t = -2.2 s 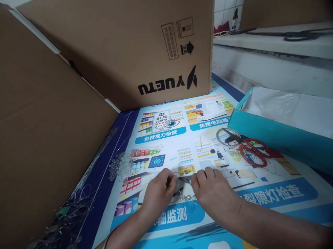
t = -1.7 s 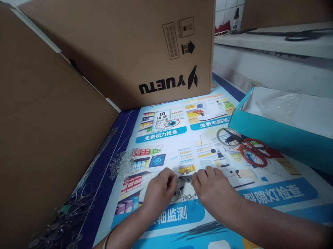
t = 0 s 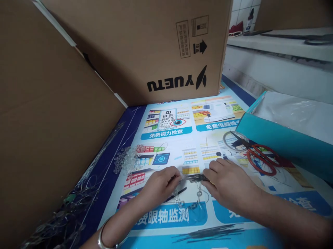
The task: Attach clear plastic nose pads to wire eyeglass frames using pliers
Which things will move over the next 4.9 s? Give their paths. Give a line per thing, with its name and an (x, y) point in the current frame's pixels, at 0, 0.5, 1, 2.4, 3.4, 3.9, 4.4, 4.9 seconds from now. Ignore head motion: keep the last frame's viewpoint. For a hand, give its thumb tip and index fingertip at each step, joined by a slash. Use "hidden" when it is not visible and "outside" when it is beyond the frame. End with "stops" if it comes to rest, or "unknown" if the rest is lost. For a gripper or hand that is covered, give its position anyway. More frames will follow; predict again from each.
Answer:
yellow-handled needle-nose pliers: (201, 178) (197, 177) (197, 180) (198, 180) (199, 187) stops
thin wire frame with clear plastic pieces: (189, 197) (183, 198) (184, 201) (186, 199) (185, 191) (186, 189) (185, 189) (180, 190)
left hand: (179, 177)/(179, 181) (179, 178)/(182, 180) (179, 178)/(180, 180) (179, 176)/(179, 174) (176, 198)/(182, 195) (179, 186)/(177, 192) (174, 185)/(176, 189) (173, 166)/(175, 167)
right hand: (204, 181)/(207, 179) (201, 180)/(204, 178) (200, 183)/(204, 181) (201, 184)/(204, 182) (203, 192)/(204, 187) (204, 191)/(205, 188) stops

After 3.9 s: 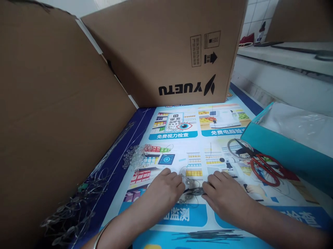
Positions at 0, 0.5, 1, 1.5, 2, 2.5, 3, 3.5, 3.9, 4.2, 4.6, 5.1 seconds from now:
yellow-handled needle-nose pliers: (200, 192) (201, 192) (200, 193) (201, 192) (204, 182) (184, 148) (178, 146) (206, 154) (212, 159) (204, 156) (210, 156) (206, 160)
left hand: (182, 187)/(179, 193) (178, 186)/(179, 190) (177, 168)/(179, 169) (175, 173)/(179, 169) (181, 182)/(184, 172) (188, 204)/(184, 169) (189, 197)/(184, 168) (189, 196)/(184, 168) (190, 195)/(185, 168) (190, 195)/(186, 168) (190, 194)/(188, 168) (182, 186)/(185, 170)
right hand: (205, 194)/(207, 192) (206, 196)/(208, 193) (206, 195)/(208, 192) (205, 195)/(206, 192) (208, 186)/(206, 184) (183, 150)/(188, 149) (177, 148)/(183, 146) (206, 155)/(210, 155) (212, 161)/(217, 160) (204, 159)/(210, 156) (209, 158)/(215, 155) (217, 161)/(215, 163)

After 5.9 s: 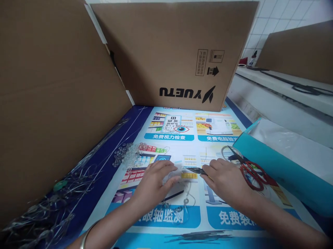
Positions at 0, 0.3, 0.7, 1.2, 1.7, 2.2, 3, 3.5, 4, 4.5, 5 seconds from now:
yellow-handled needle-nose pliers: (200, 171) (198, 173) (203, 173) (200, 176) (197, 177) (197, 180) (198, 178) (196, 178) stops
left hand: (177, 176)/(178, 169) (181, 172)/(182, 176) (176, 168)/(179, 171) (177, 169)/(175, 174) (174, 171)/(178, 169) (170, 182)/(167, 186) (170, 179)/(168, 185) (171, 178)/(169, 184) (171, 177)/(170, 183) (171, 185)/(174, 184) (171, 184)/(174, 184)
right hand: (204, 175)/(206, 173) (202, 176)/(204, 175) (204, 176)/(204, 174) (199, 179)/(202, 182) (196, 181)/(197, 183) (197, 183)/(196, 181) (199, 181)/(198, 177) (198, 182)/(198, 177) (198, 182)/(197, 177) (205, 179)/(199, 174) (205, 179)/(199, 175)

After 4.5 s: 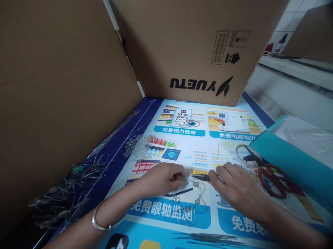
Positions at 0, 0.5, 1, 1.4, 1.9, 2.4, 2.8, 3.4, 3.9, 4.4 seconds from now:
yellow-handled needle-nose pliers: (207, 178) (206, 178) (206, 178) (207, 176) (213, 178) (213, 175) (211, 175) (208, 177) (211, 173) (218, 166)
thin wire frame with clear plastic pieces: (188, 196) (188, 196) (195, 196) (197, 194) (200, 196) (198, 194) (197, 192) (198, 197) stops
left hand: (181, 182)/(183, 181) (181, 181)/(183, 181) (183, 181)/(186, 179) (188, 180)/(191, 179) (190, 180)/(192, 179) (190, 180)/(194, 179) (188, 184)/(194, 177) (187, 183)/(194, 183) (192, 187)/(196, 180) (189, 179)/(193, 183)
right hand: (218, 180)/(211, 173) (218, 180)/(211, 174) (213, 181)/(210, 176) (216, 178)/(212, 173) (223, 177)/(216, 172) (221, 176)/(216, 171) (218, 175)/(214, 170) (218, 178)/(211, 172) (216, 176)/(214, 170) (217, 171)/(216, 164)

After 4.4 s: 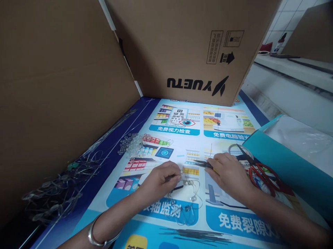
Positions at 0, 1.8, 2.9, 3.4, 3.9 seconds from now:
yellow-handled needle-nose pliers: (208, 165) (219, 163) stops
black smartphone: (22, 237) (22, 237) (22, 237) outside outside
left hand: (179, 177)/(182, 181) outside (179, 191)/(179, 175) outside outside
right hand: (208, 170)/(208, 162) (193, 164)/(192, 167) (191, 169)/(192, 172) (191, 171)/(191, 173) (191, 172)/(192, 171)

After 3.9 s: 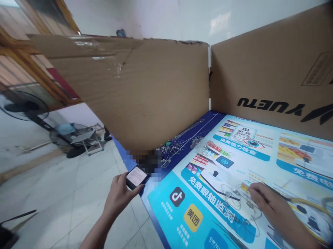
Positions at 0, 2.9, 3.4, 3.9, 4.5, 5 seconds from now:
left hand: (141, 184)/(131, 172) (142, 185)/(126, 175) (142, 185)/(127, 175) (143, 179)/(132, 169) (227, 177)/(228, 176) (239, 186)/(236, 190)

